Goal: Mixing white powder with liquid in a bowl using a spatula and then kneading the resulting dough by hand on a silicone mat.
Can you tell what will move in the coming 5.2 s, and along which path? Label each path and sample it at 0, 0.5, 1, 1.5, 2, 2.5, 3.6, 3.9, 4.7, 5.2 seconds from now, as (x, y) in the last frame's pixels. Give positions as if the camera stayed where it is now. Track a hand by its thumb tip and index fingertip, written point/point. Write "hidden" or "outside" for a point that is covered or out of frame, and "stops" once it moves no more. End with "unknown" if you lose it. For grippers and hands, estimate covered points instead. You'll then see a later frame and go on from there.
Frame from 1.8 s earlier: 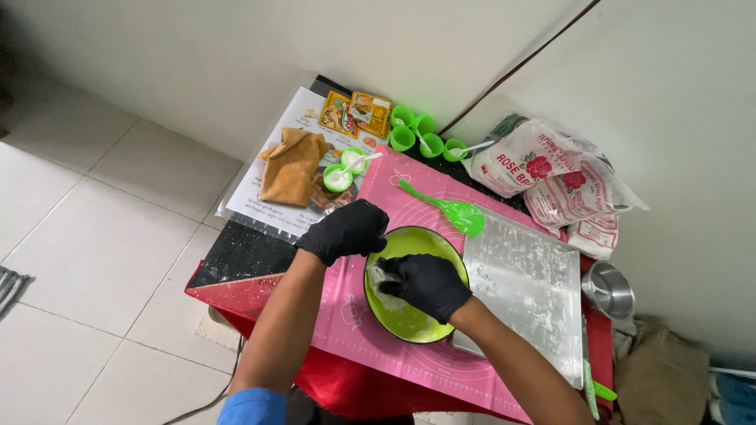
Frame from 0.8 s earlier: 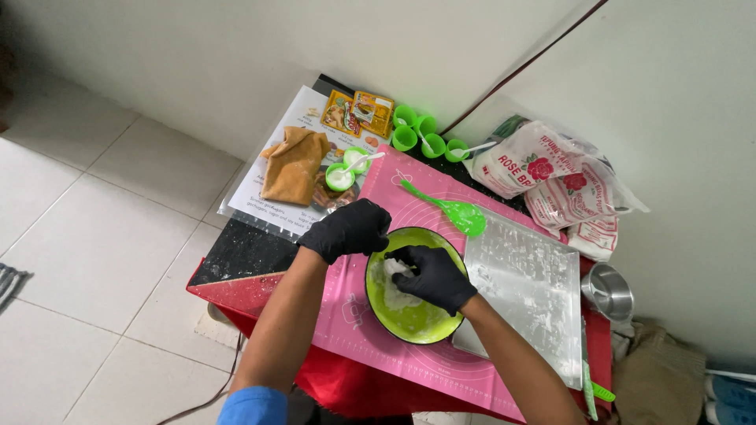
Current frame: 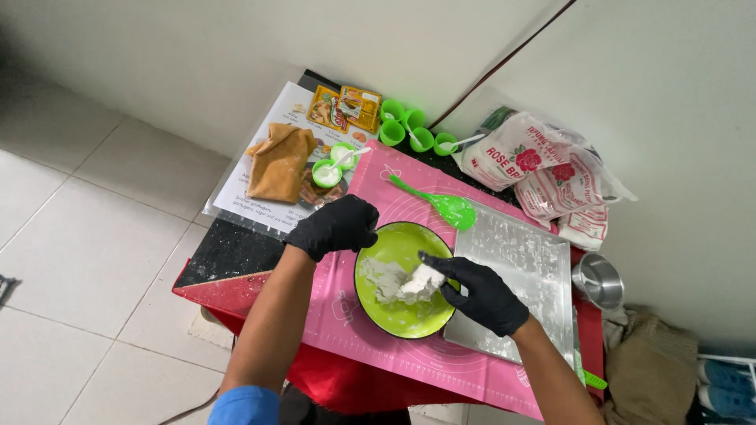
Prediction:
lime green bowl with dark rim: (408, 280) (408, 280) (408, 278) (400, 265) (402, 265) (402, 265) (409, 264) (407, 263) (406, 262) (398, 247)
white dough: (408, 282) (403, 283) (400, 278) (388, 261) (396, 260) (392, 262) (387, 265) (395, 262) (400, 253) (386, 245)
left hand: (374, 235)/(364, 238) (374, 235)/(364, 238) (373, 233)/(362, 237) (371, 224)/(360, 220) (373, 222)/(361, 220) (375, 220)/(363, 218) (377, 221)/(365, 220) (374, 221)/(363, 221) (376, 221)/(363, 223) (359, 256)/(340, 259)
right hand: (441, 284)/(427, 259) (422, 296)/(416, 266) (411, 266)/(414, 246) (403, 265)/(398, 232) (429, 260)/(429, 230) (397, 296)/(386, 239) (401, 286)/(381, 244) (410, 280)/(397, 243) (412, 268)/(412, 231) (417, 267)/(410, 237)

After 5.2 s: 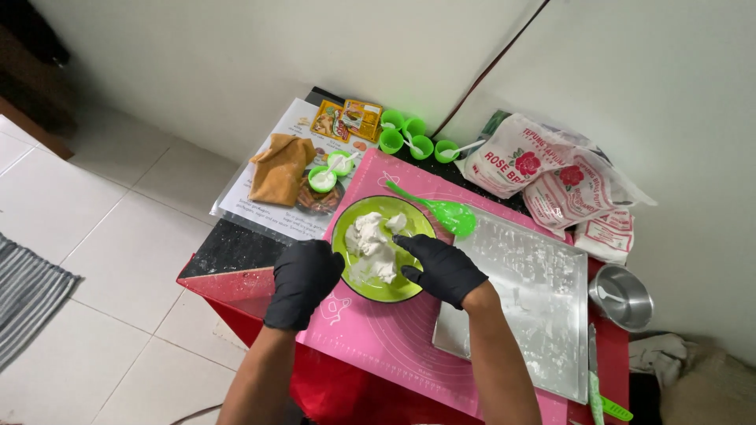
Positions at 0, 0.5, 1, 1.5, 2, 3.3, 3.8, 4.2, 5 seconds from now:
white dough: (372, 247) (375, 250) (380, 251) (373, 266) (362, 268) (365, 271) (359, 271) (354, 267) (363, 267)
left hand: (343, 256)/(328, 259) (367, 198)/(349, 196) (365, 202)/(345, 192) (338, 243)/(315, 252) (369, 196)/(358, 198) (363, 207)/(359, 205) stops
right hand: (402, 269)/(397, 240) (400, 281)/(395, 245) (411, 252)/(400, 231) (398, 265)/(393, 232) (368, 298)/(379, 237) (392, 288)/(386, 257) (357, 298)/(354, 247) (343, 286)/(349, 246) (357, 262)/(360, 245)

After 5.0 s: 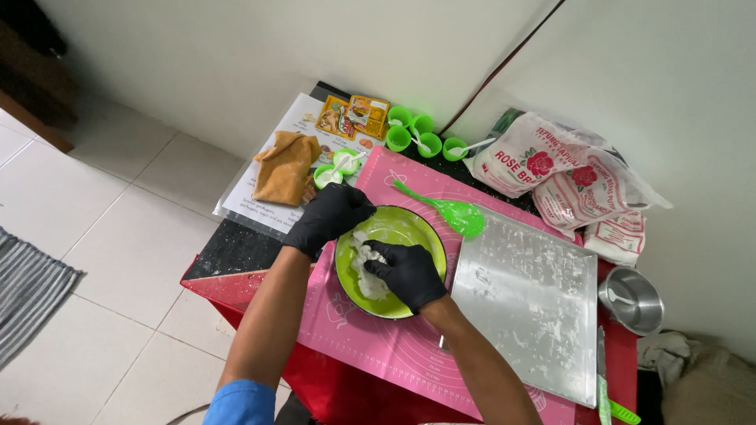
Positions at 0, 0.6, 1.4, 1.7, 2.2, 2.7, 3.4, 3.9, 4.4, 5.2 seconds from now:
white dough: (371, 269) (370, 267) (408, 272) (401, 272) (401, 266) (406, 264) (387, 250) (387, 259) stops
left hand: (372, 209)/(370, 208) (373, 213)/(371, 209) (376, 214)/(374, 211) (374, 212)/(372, 210) (374, 213)/(372, 211) (375, 213)/(371, 210) (374, 213)/(371, 211) (368, 217)/(361, 216) (362, 231)/(348, 231) (365, 227)/(356, 232)
right hand: (365, 265)/(367, 246) (361, 282)/(358, 253) (415, 266)/(412, 245) (384, 294)/(399, 234) (395, 282)/(402, 242) (397, 269)/(400, 245) (382, 263)/(384, 228) (417, 249)/(407, 232) (433, 245)/(422, 234) (426, 245)/(408, 231)

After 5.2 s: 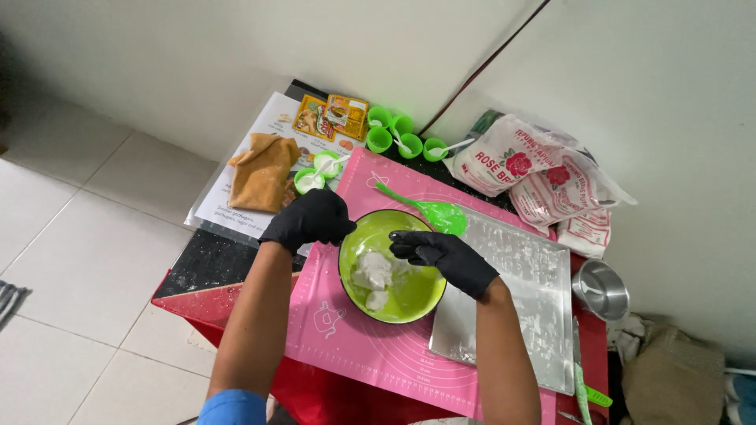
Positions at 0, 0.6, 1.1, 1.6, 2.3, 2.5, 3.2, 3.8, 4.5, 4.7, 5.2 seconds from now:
left hand: (351, 231)/(341, 237) (371, 214)/(367, 213) (370, 212)/(362, 213) (369, 214)/(360, 214) stops
right hand: (415, 248)/(395, 234) (396, 266)/(386, 234) (389, 276)/(391, 246) (389, 277)/(394, 259) (392, 286)/(397, 282) (399, 272)/(405, 267) (400, 290)/(400, 281) (401, 261)/(390, 240) (412, 276)/(407, 251) (417, 280)/(412, 262) (402, 273)/(395, 267)

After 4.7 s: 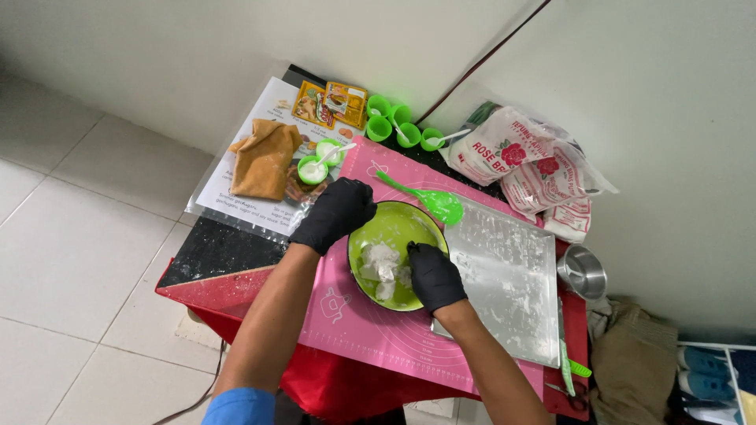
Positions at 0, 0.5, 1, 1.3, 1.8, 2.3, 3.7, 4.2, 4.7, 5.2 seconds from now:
white dough: (382, 263) (380, 264) (379, 267) (380, 266) (384, 265) (380, 264) (397, 255) (386, 264) stops
right hand: (415, 267)/(410, 250) (407, 260)/(400, 254) (370, 276)/(371, 259) (380, 265)/(380, 250) (391, 262)/(393, 243) (375, 278)/(364, 239) (399, 267)/(400, 237) (393, 283)/(391, 259) (390, 282)/(379, 260) (398, 281)/(397, 278)

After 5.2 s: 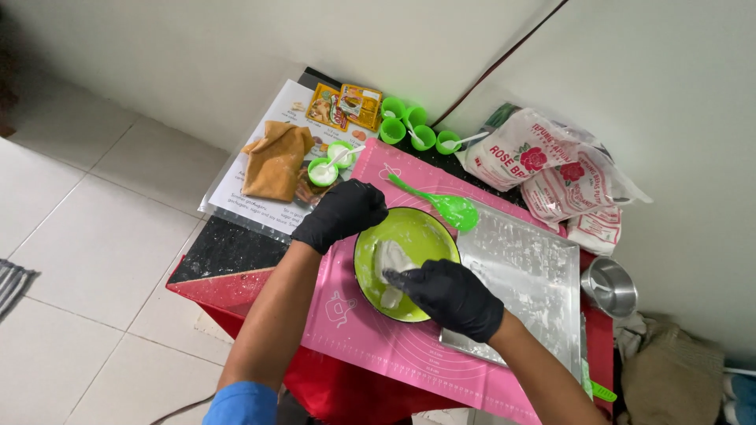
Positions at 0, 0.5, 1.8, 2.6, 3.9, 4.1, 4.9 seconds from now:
lime green bowl with dark rim: (406, 264) (407, 264) (407, 265) (406, 268) (395, 281) (389, 289) (400, 298)
white dough: (393, 267) (393, 263) (391, 267) (393, 259) (369, 258) (360, 275) (372, 313)
left hand: (384, 213)/(375, 211) (385, 213)/(374, 211) (385, 214)/(376, 213) (386, 216)/(375, 216) (385, 225)/(379, 223) (388, 230)/(385, 227) (395, 238)/(392, 235)
right hand: (404, 288)/(404, 284) (384, 304)/(383, 297) (393, 291)/(392, 253) (382, 276)/(386, 235) (369, 275)/(369, 249) (363, 290)/(357, 267) (382, 322)/(360, 318)

